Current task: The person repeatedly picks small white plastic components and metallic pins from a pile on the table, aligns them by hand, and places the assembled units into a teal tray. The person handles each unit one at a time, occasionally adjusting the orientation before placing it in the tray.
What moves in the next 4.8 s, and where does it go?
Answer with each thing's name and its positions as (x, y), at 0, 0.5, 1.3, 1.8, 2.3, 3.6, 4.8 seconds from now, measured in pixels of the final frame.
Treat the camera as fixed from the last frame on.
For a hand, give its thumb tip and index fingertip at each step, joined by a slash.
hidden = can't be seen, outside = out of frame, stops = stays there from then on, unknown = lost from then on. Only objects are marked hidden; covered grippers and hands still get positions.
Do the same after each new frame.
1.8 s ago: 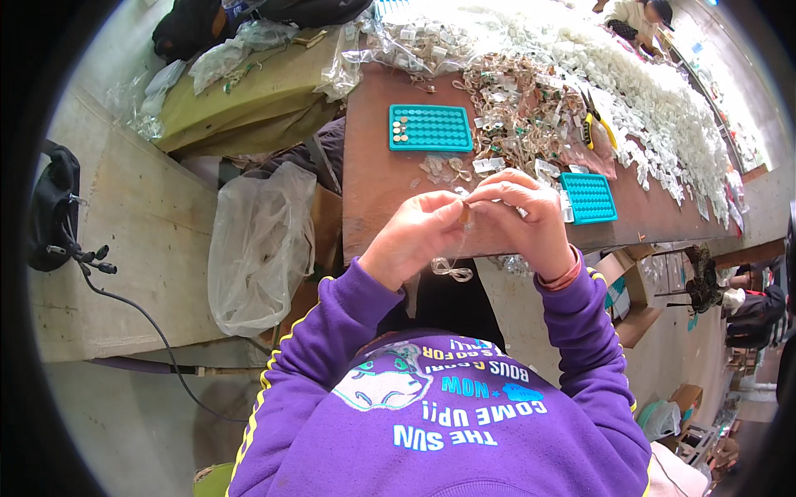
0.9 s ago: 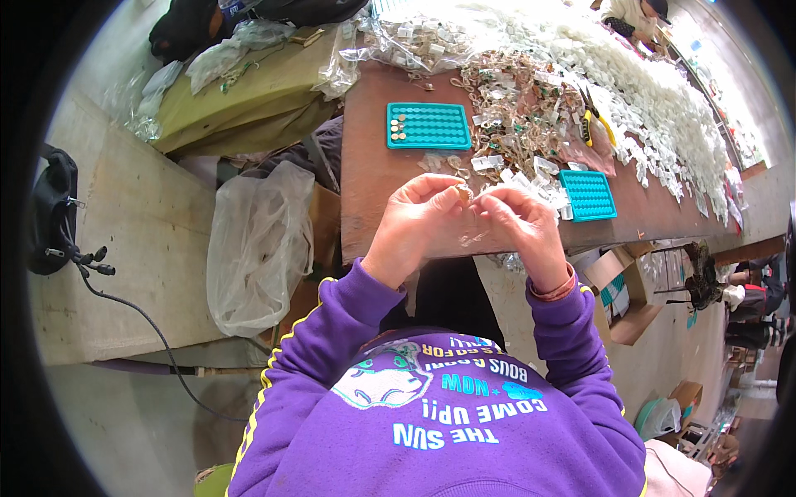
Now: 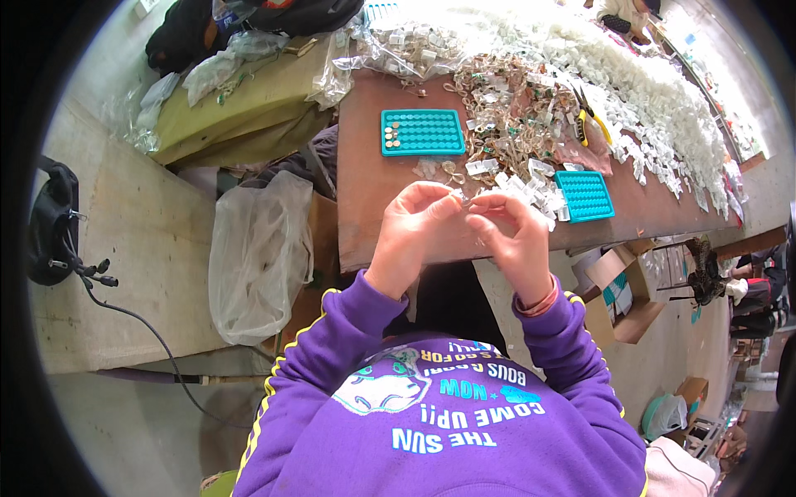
coiled copper light wire with circuit board: (478, 236) (508, 245) (494, 232) (437, 238) (428, 237) hidden hidden
white plastic battery case: hidden hidden (447, 183) (394, 213) (401, 203) (406, 189) (400, 184)
left hand: (450, 199)/(450, 191) (475, 177)/(469, 162) (446, 188)/(445, 175) (389, 193)/(402, 180) (391, 203)/(391, 199) (402, 205)/(395, 208) (390, 185)/(394, 186)
right hand: (476, 217)/(479, 205) (518, 207)/(519, 199) (483, 182)/(469, 180) (417, 193)/(410, 190) (410, 188)/(404, 187) (420, 199)/(419, 210) (411, 209)/(414, 205)

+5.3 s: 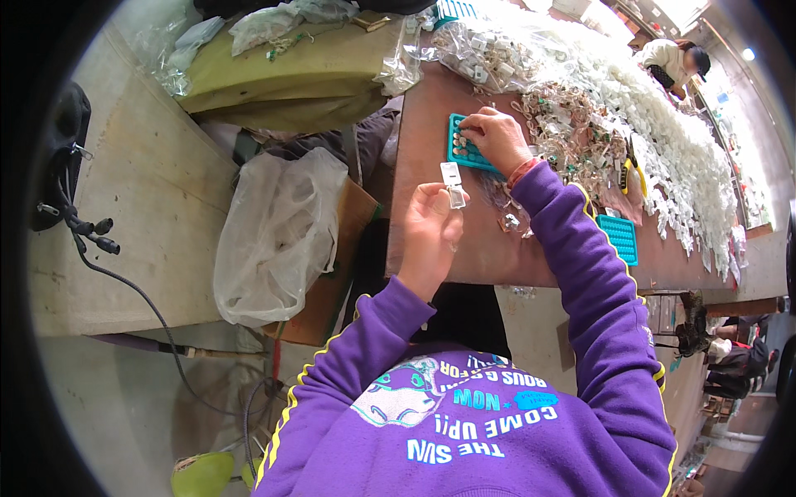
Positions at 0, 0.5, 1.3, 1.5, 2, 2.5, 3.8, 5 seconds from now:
white plastic battery case: (453, 185) (459, 185) (471, 190) (472, 191) (471, 193) (463, 187) (466, 187) (506, 252)
silver button battery: (462, 135) (458, 137) (473, 196) hidden hidden hidden hidden hidden
silver button battery: (464, 153) (464, 153) (464, 153) (464, 153) (464, 153) (464, 153) (465, 196) hidden
left hand: (439, 193)/(445, 189) (446, 191)/(454, 188) (459, 193)/(462, 190) (458, 195)/(463, 193) (456, 193)/(462, 193) (447, 189)/(457, 188) (453, 192)/(459, 190) (491, 253)/(504, 247)
right hand: (467, 131)/(464, 123) (466, 141)/(466, 135) (483, 209)/(479, 199) (486, 200)/(483, 189) (481, 205)/(476, 192) (474, 147)/(473, 139) (478, 216)/(471, 195) (505, 266)/(510, 247)

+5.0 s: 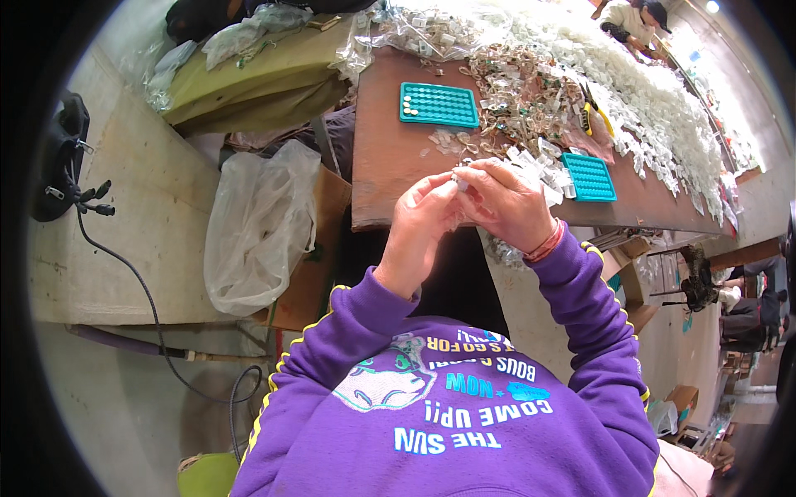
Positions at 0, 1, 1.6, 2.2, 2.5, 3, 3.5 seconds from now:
coiled copper light wire with circuit board: hidden (416, 176) (438, 186) (439, 189) (440, 191) hidden hidden
white plastic battery case: (459, 181) (399, 147) (432, 151) (439, 156) (440, 157) stops
left hand: (443, 183)/(458, 178) (384, 147)/(390, 134) (416, 148)/(426, 136) (422, 150)/(437, 142) (424, 150)/(440, 142) (426, 149)/(444, 143) (434, 151)/(447, 147)
right hand: (462, 197)/(461, 174) (434, 162)/(432, 156) (457, 136)/(451, 135) (454, 150)/(453, 143) (457, 149)/(457, 144) (458, 153)/(459, 144) (457, 158)/(456, 151)

